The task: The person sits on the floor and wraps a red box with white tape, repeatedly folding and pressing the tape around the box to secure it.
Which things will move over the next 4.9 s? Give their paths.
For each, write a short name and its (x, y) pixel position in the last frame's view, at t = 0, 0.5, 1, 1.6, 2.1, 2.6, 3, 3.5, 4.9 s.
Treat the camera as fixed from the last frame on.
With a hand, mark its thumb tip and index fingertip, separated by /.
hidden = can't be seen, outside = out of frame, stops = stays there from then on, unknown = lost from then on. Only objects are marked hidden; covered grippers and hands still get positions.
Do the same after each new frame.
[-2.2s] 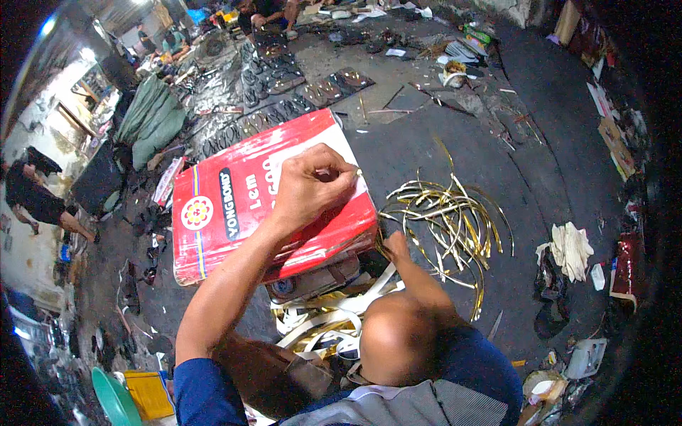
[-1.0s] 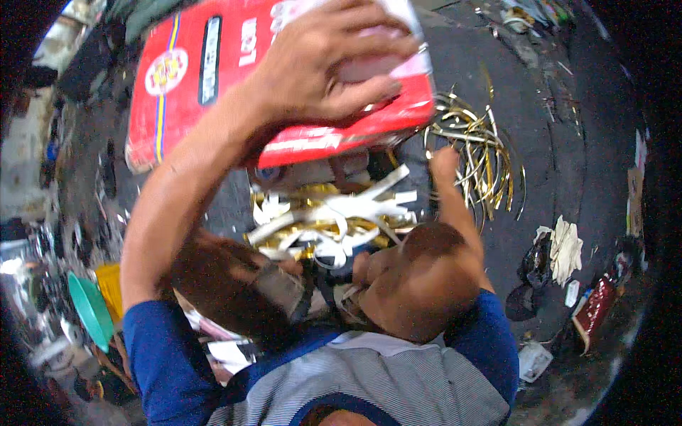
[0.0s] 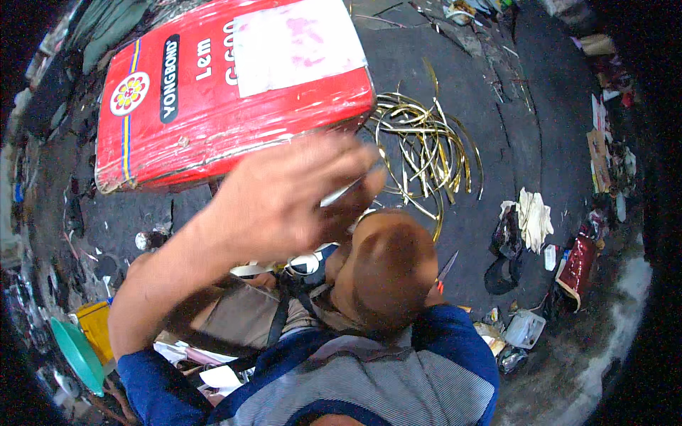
white-backed gold strip: (341, 194) (290, 203) (178, 92) (188, 91) (182, 88) (187, 88) (186, 90) (204, 89) (352, 52)
left hand: (341, 213)/(377, 170) (248, 231)/(248, 224) (147, 76)/(135, 32) (316, 61)/(310, 50) (318, 60)/(315, 50) (314, 52)/(312, 47) (317, 49)/(314, 46) (352, 46)/(344, 47) (342, 40)/(336, 43)
right hand: (374, 242)/(358, 230) (340, 196)/(342, 175) (298, 60)/(307, 31) (337, 57)/(340, 43) (343, 61)/(344, 46) (345, 51)/(352, 42) (347, 35)/(366, 36) (371, 34)/(377, 54) (354, 102)/(346, 112)

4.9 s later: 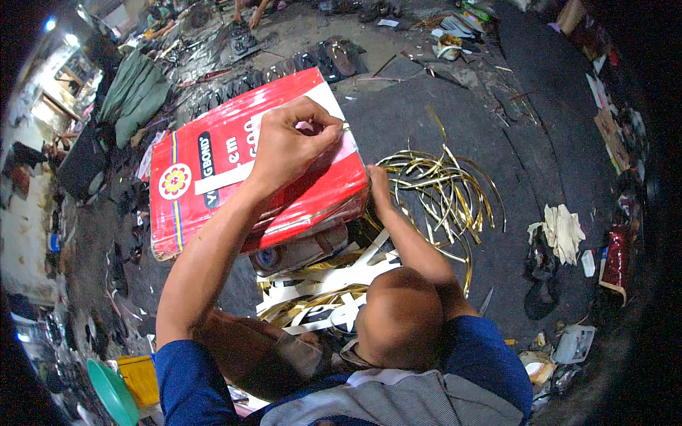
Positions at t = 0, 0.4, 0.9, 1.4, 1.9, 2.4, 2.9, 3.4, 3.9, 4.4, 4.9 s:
white-backed gold strip: (344, 128) (355, 171) (353, 177) (366, 182) (432, 197) hidden hidden hidden hidden hidden hidden
white-backed gold strip: hidden hidden hidden hidden hidden hidden hidden (337, 305) (347, 315) (208, 198) (209, 197)
left hand: (325, 128)/(321, 133) (328, 131)/(325, 133) (324, 132)/(322, 135) (306, 155)/(319, 140) (344, 188)/(342, 117) (336, 173)/(339, 119) (365, 279)/(359, 232) (308, 332)/(310, 332) (309, 334)/(308, 313) (149, 245)/(152, 249) (282, 157)/(275, 135)
right hand: (361, 169)/(356, 179) (365, 206)/(365, 210) (372, 214)/(374, 216) (375, 216)/(384, 216) (427, 201)/(434, 204) (359, 255)/(364, 256) (352, 277)/(345, 268) (385, 289)/(400, 250) (395, 254)/(432, 190) (305, 133)/(312, 126) (313, 135)/(314, 126)

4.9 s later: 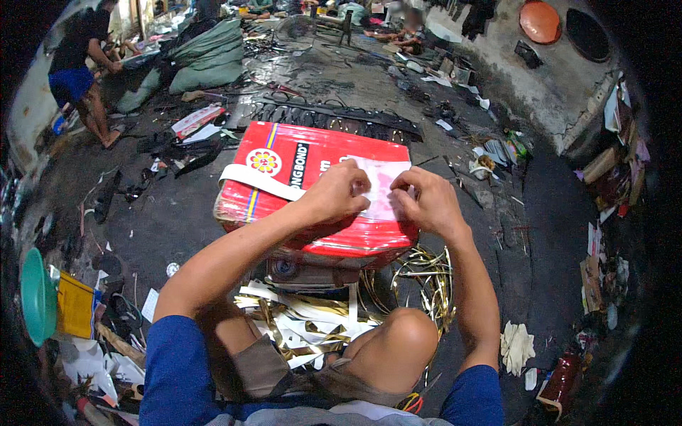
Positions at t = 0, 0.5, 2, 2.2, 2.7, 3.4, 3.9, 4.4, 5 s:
white-backed gold strip: (286, 192) (284, 194) (293, 189) (292, 191) (301, 193) (301, 198) (296, 199) (387, 199) (383, 239)
left hand: (362, 198)/(364, 180) (368, 190)/(371, 180) (383, 195)/(380, 191) (383, 194)/(379, 193) (396, 197)/(393, 195) (408, 198)/(401, 199) (402, 199)/(398, 200) (395, 195)/(389, 196) (393, 204)/(405, 203)
right hand: (395, 196)/(396, 190) (378, 203)/(380, 196) (397, 198)/(400, 193) (395, 195)/(398, 194) (412, 189)/(409, 202) (433, 182)/(417, 199) (403, 187)/(397, 194) (374, 238)/(370, 244) (367, 279)/(369, 279)

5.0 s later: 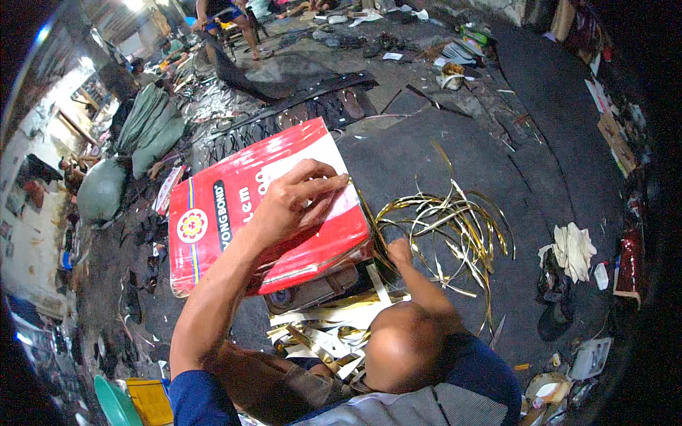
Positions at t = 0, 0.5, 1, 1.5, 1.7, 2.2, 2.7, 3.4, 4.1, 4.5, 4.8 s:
white-backed gold strip: (368, 213) (360, 224) (399, 178) (345, 190) (343, 192) (346, 188) (381, 228) hidden hidden hidden hidden
white-backed gold strip: hidden hidden hidden hidden hidden hidden hidden hidden (366, 232) (254, 336) (244, 335)
left hand: (328, 193)/(339, 184) (318, 207)/(336, 188) (325, 200)/(332, 190) (325, 200)/(326, 192) (327, 205)/(327, 196) (326, 207)/(334, 196) (330, 204)/(339, 190) (359, 224)/(355, 153) (382, 288)/(367, 250) (200, 341)/(190, 339) (160, 328)/(154, 325)
right hand: (386, 250)/(387, 249) (394, 250)/(397, 252) (467, 177)/(463, 181) (340, 145)/(347, 154) (338, 149)/(347, 155) (340, 151)/(350, 158) (345, 155)/(350, 165) (419, 181)/(431, 175) (362, 299)/(361, 294) (305, 334)/(320, 333) (304, 346)/(312, 335)

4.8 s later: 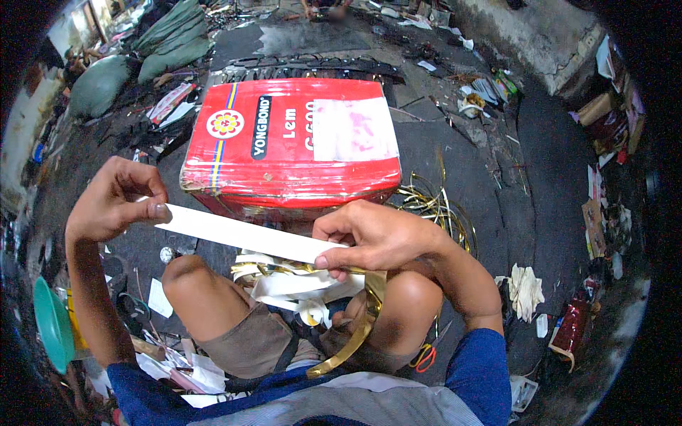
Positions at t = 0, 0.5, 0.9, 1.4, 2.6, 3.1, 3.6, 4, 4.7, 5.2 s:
white-backed gold strip: (261, 240) (212, 236) (258, 144) (260, 141) (264, 139) (272, 140) (272, 145) (274, 148) (370, 145) (367, 191)
left hand: (162, 208)/(152, 206) (174, 211)/(167, 201) (151, 137)/(145, 140) (361, 140)/(357, 119) (364, 141)/(360, 139) (380, 141)/(377, 139) (389, 143)/(387, 141) (383, 142)/(378, 142) (378, 137)/(373, 136) (373, 147)/(384, 140)
right hand: (318, 267)/(323, 261) (322, 283)/(301, 220) (350, 166)/(352, 176) (364, 134)/(371, 124) (378, 143)/(384, 137) (389, 128)/(392, 145) (405, 141)/(396, 154) (390, 107)/(393, 119) (366, 184)/(361, 191) (362, 229)/(362, 233)

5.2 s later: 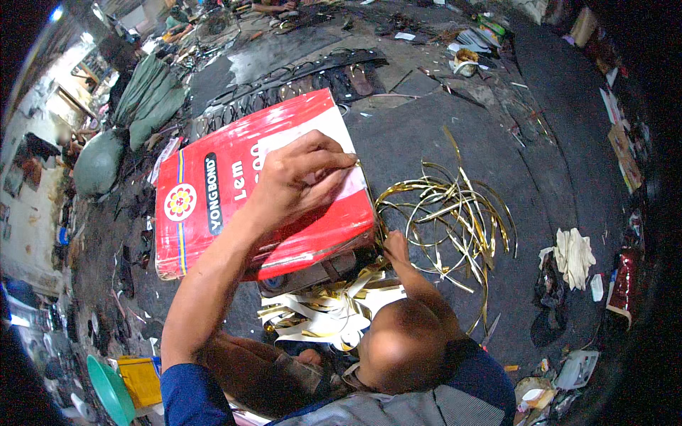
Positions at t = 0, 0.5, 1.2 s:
white-backed gold strip: (372, 202) (368, 201) (454, 233)
left hand: (339, 173)/(349, 160) (331, 179)/(348, 162) (366, 212)/(370, 143)
right hand: (387, 235)/(388, 238) (395, 234)/(400, 235) (468, 236)/(463, 240)

